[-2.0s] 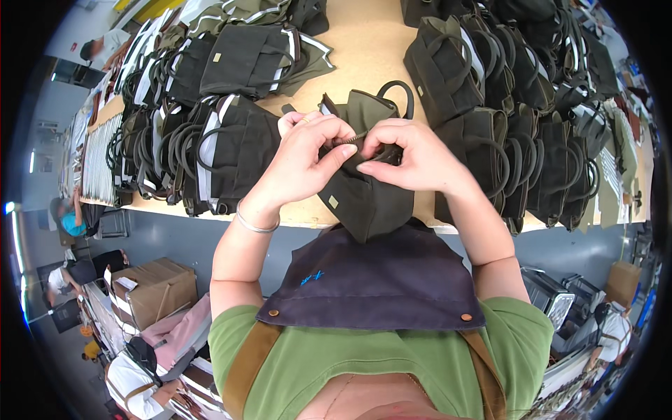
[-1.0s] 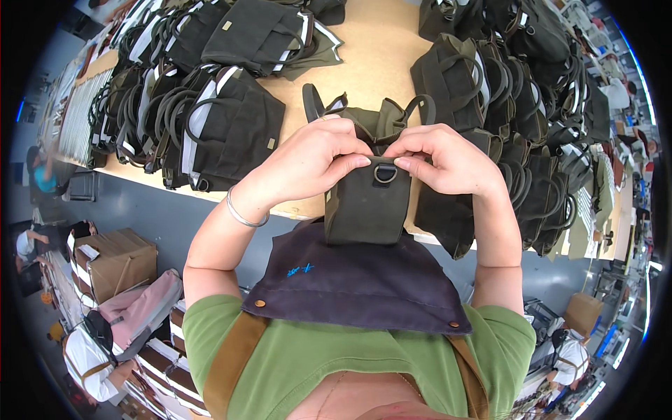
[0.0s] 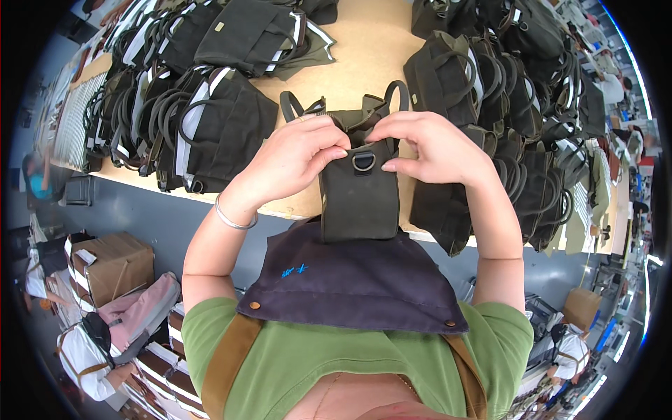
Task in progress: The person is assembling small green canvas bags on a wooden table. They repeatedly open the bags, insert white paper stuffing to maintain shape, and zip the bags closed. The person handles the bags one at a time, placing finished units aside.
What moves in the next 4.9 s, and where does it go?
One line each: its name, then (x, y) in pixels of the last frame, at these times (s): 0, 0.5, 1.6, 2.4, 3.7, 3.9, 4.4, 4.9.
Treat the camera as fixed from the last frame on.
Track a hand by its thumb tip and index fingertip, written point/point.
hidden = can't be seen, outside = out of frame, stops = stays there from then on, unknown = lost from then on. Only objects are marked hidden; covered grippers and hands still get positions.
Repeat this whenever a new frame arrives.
dark green canvas bag: (359, 173) (359, 174) (356, 172) (362, 141) (389, 66) stops
dark green canvas bag: (227, 127) (227, 127) (227, 127) (227, 127) (227, 127) (227, 128) (219, 132) (318, 150)
left hand: (341, 154)/(340, 147) (348, 172)/(353, 161) (352, 174)/(360, 173) (325, 171)/(320, 156) (238, 141)/(212, 127) (219, 132)/(185, 126) (284, 145)/(278, 132) (280, 141)/(272, 119)
right hand: (392, 163)/(375, 136) (386, 178)/(386, 167) (378, 176)/(382, 177) (400, 165)/(408, 155) (379, 64)/(383, 46) (346, 121)/(341, 112) (295, 120)/(295, 130) (366, 109)/(363, 131)

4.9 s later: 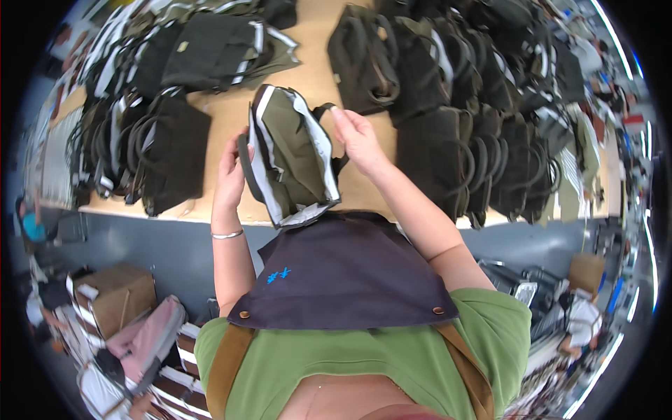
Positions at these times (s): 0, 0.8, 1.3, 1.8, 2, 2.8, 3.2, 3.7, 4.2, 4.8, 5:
dark green canvas bag: (292, 155) (322, 148) (320, 150) (323, 142) (319, 145) (294, 141) (306, 161) (314, 169) (313, 173) stops
left hand: (256, 152)/(245, 131) (314, 190)/(329, 188) (311, 170)/(305, 155) (343, 190)/(348, 188) (316, 184)/(328, 184) (301, 203)/(299, 195) (322, 173)/(320, 164) (334, 165)/(326, 156) (332, 165)/(321, 160) stops
right hand: (334, 108)/(334, 130) (312, 154)/(307, 150) (333, 143)/(331, 144) (358, 170)/(334, 166) (356, 167)/(333, 162) (301, 173)/(298, 169) (335, 146)/(331, 144) (348, 144)/(341, 145) (348, 147)/(341, 149) stops

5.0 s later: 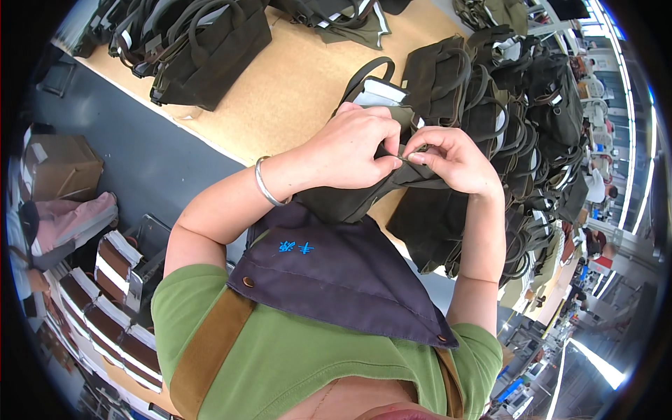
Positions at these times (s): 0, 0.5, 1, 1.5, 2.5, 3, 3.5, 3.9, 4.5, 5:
dark green canvas bag: (369, 160) (368, 160) (369, 161) (367, 160) (371, 148) (372, 148) (370, 150) (371, 149) (369, 151) (361, 128)
left hand: (393, 162)/(384, 153) (392, 160)/(381, 153) (392, 161)/(381, 154) (397, 162)/(390, 149) (402, 156)/(398, 144) (401, 145)/(390, 144) (405, 149)/(389, 148) (402, 157)/(395, 148) (399, 158)/(392, 154) (295, 89)/(316, 87)
right hand: (412, 159)/(404, 157) (410, 153)/(403, 156) (409, 170)/(406, 159) (409, 165)/(404, 158) (418, 133)/(412, 133) (418, 137)/(414, 136) (418, 141)/(416, 140) (416, 145)/(415, 139) (412, 144)/(412, 139) (408, 174)/(418, 160)

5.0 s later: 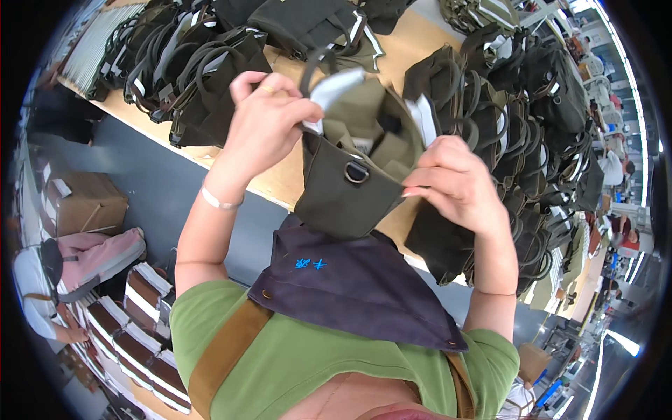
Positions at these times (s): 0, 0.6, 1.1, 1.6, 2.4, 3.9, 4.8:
dark green canvas bag: (359, 155) (359, 143) (358, 142) (361, 142) (357, 143) (380, 171) (379, 169)
left hand: (297, 126)/(315, 123) (345, 192)/(340, 190) (350, 166)/(357, 154) (356, 178)/(363, 151) (329, 179)/(341, 175) (364, 170)/(359, 158) (368, 172)/(362, 162)
right hand: (408, 192)/(415, 179) (367, 187)/(366, 170) (368, 179)/(368, 167) (366, 169)/(366, 170) (367, 181)/(363, 175) (393, 175)/(383, 169) (384, 187)/(386, 179)

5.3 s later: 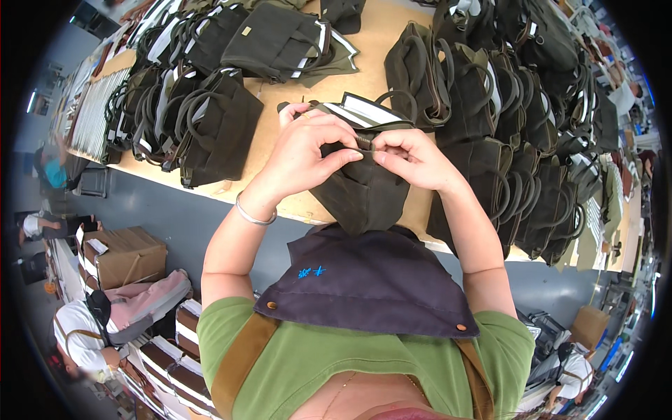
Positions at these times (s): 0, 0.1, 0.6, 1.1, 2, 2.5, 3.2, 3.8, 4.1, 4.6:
dark green canvas bag: (360, 164) (360, 163) (360, 165) (357, 167) (359, 165) (360, 167) (377, 178) (373, 179) (371, 180) (360, 155)
left hand: (356, 159)/(346, 152) (356, 156)/(346, 152) (357, 154)/(345, 154) (354, 151)/(344, 151) (348, 158)/(348, 154) (351, 162)/(350, 163) (364, 170)/(370, 159) (359, 164)/(362, 161) (365, 174)/(365, 169) (335, 184)/(334, 174)
right hand: (374, 163)/(377, 164) (375, 160)/(376, 162) (375, 158)/(374, 159) (373, 162)/(374, 161) (358, 174)/(368, 171) (393, 189)/(386, 152) (409, 183)/(400, 165) (398, 168)/(394, 164) (396, 174)/(390, 168) (403, 170)/(407, 159)

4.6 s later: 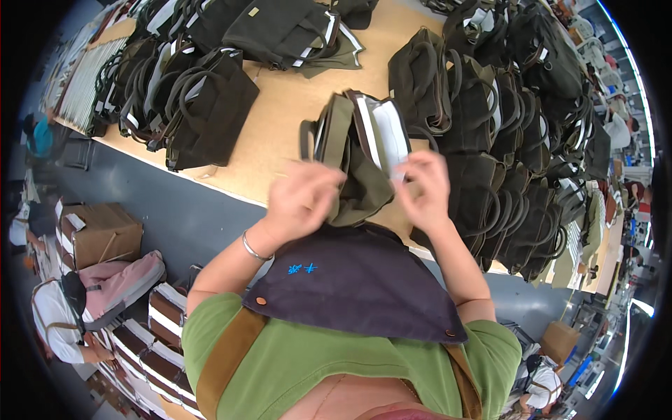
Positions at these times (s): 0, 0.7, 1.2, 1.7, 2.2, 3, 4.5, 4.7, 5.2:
dark green canvas bag: (359, 155) (355, 140) (354, 147) (352, 147) (348, 145) (346, 144) (349, 174) stops
left hand: (330, 183)/(331, 172) (306, 139)/(322, 102) (278, 142)/(278, 137) (330, 194)/(349, 185) (327, 177)/(328, 172) (335, 165)/(339, 152) (366, 183)/(359, 172) stops
right hand: (400, 176)/(405, 165) (349, 165)/(324, 161) (436, 174)/(423, 168) (377, 178)/(366, 176) (383, 173)/(374, 166) (364, 167)/(369, 171) (377, 141)/(378, 153) (380, 152)/(376, 152) (392, 161)/(379, 163)

